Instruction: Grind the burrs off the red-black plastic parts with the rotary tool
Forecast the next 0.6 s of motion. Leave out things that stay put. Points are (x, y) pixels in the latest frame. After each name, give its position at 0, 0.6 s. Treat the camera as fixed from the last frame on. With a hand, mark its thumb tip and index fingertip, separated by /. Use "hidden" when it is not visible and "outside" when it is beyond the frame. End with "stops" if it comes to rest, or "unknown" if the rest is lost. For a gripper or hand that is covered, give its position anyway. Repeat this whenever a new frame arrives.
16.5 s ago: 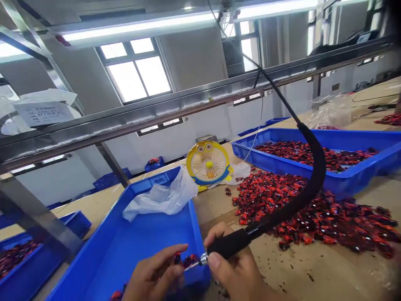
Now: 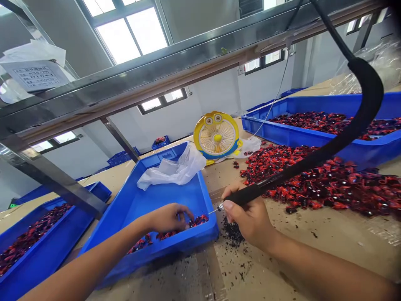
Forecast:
left hand: (192, 227)/(193, 221) (187, 202)/(187, 202)

